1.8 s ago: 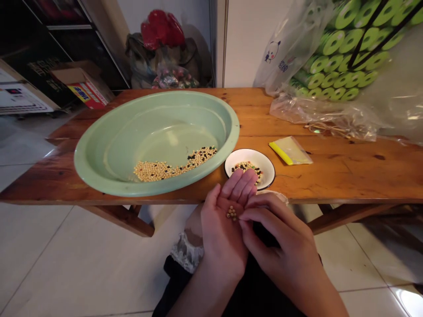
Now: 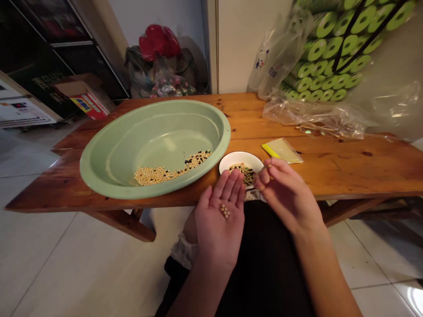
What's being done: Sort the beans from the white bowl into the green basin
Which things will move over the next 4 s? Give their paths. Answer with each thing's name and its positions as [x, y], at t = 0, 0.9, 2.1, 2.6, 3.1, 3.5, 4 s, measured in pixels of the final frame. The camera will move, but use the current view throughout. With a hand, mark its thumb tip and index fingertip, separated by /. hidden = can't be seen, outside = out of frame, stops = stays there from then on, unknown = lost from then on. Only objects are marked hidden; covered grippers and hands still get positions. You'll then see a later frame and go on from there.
single yellow soybean: hidden hidden [227, 215] [229, 216] [231, 209] [273, 200] hidden
right hand: [268, 168]/[266, 165] [241, 219]/[227, 210] [241, 220]/[235, 221] [239, 220]/[232, 220] [241, 215]/[235, 202] [270, 202]/[266, 194] [247, 163]/[243, 165]

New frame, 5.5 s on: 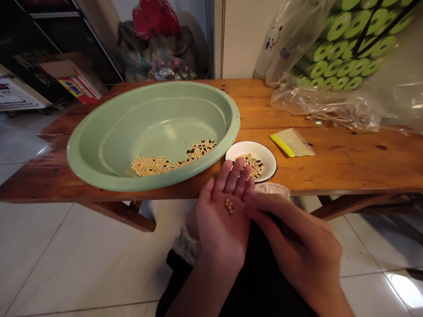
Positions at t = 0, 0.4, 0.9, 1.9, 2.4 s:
left hand: [217, 178]/[229, 163] [219, 178]/[237, 164] [219, 179]/[239, 166] [218, 179]/[235, 164] [216, 176]/[228, 160]
right hand: [260, 212]/[248, 198] [250, 208]/[240, 205] [245, 210]/[236, 205] [253, 209]/[240, 201] [276, 192]/[271, 177]

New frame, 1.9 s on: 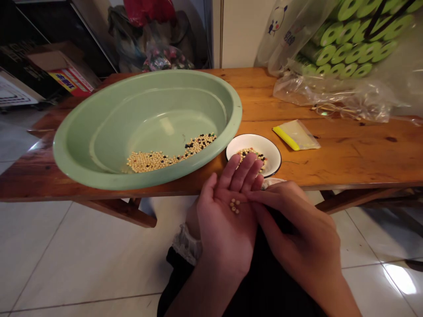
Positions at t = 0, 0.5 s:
left hand: [219, 175]/[238, 159] [216, 172]/[230, 154]
right hand: [257, 208]/[244, 200] [283, 189]/[277, 173]

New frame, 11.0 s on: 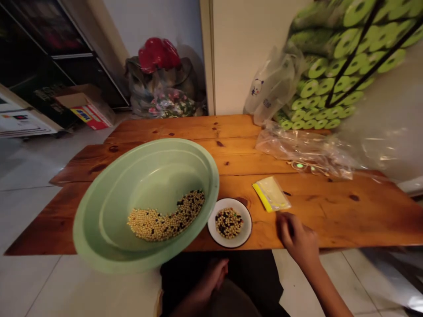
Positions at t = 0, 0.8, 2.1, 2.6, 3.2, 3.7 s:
small handful of yellow soybeans: hidden [225, 269] [218, 280] [221, 281] [224, 274] [222, 270]
left hand: [231, 258]/[230, 274] [231, 233]/[230, 246] [217, 238]/[228, 232] [220, 235]/[232, 231] [221, 225]/[234, 222] [217, 226]/[234, 215]
right hand: [281, 220]/[282, 218] [306, 250]/[305, 231] [238, 300]/[230, 299] [242, 300]/[234, 302] [246, 294]/[236, 298] [245, 282]/[237, 277]

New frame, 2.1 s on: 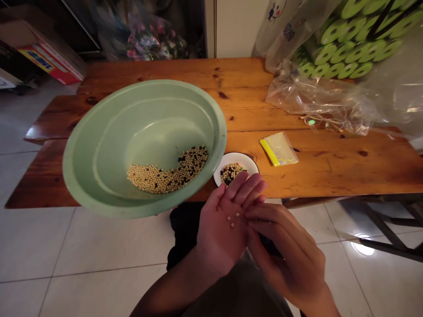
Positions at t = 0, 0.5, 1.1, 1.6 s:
small handful of yellow soybeans: [233, 220] [238, 220] [244, 213] [239, 211]
left hand: [228, 186]/[245, 176] [232, 182]/[251, 173] [236, 170]/[258, 160] [231, 171]/[253, 157]
right hand: [253, 235]/[247, 234] [260, 234]/[256, 235] [269, 228]/[264, 231] [264, 220]/[256, 215]

